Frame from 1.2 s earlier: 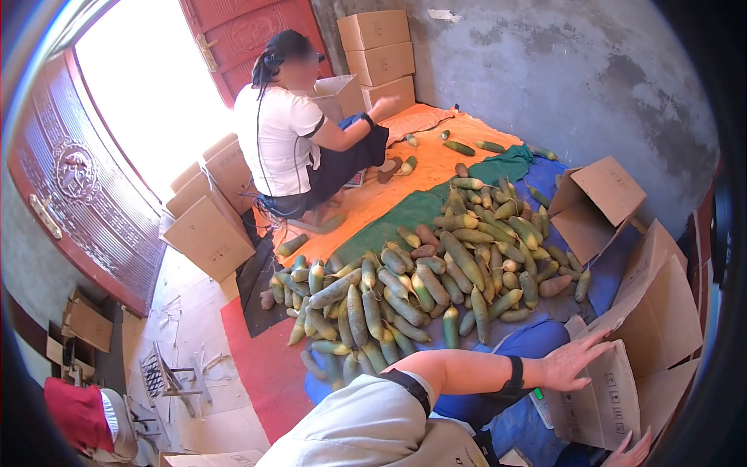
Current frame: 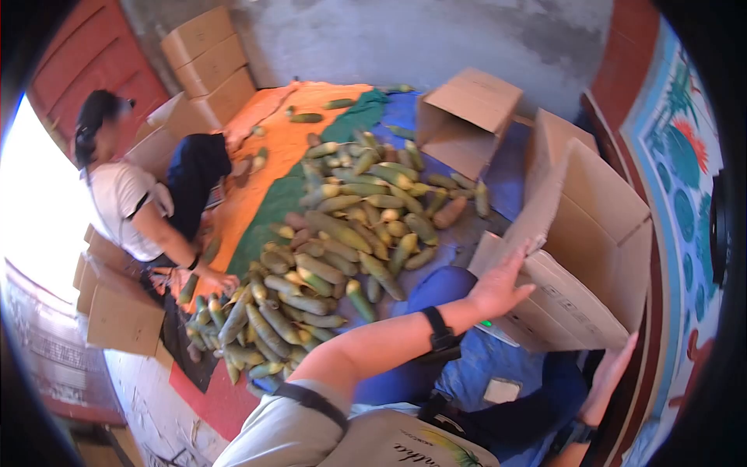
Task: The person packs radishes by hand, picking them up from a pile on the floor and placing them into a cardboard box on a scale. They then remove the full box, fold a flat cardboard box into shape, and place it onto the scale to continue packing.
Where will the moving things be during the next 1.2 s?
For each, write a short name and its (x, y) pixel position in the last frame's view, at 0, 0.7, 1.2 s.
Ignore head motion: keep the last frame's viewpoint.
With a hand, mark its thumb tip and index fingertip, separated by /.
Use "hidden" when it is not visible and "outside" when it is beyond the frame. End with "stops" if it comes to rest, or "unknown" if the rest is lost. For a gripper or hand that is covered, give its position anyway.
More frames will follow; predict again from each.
open brown cardboard box: (574, 257) (573, 249) (563, 238)
left hand: (529, 287)/(523, 238) (526, 296)/(529, 246) (526, 309)/(537, 253)
right hand: (637, 340)/(629, 321) (643, 320)/(636, 302) (647, 311)/(639, 293)

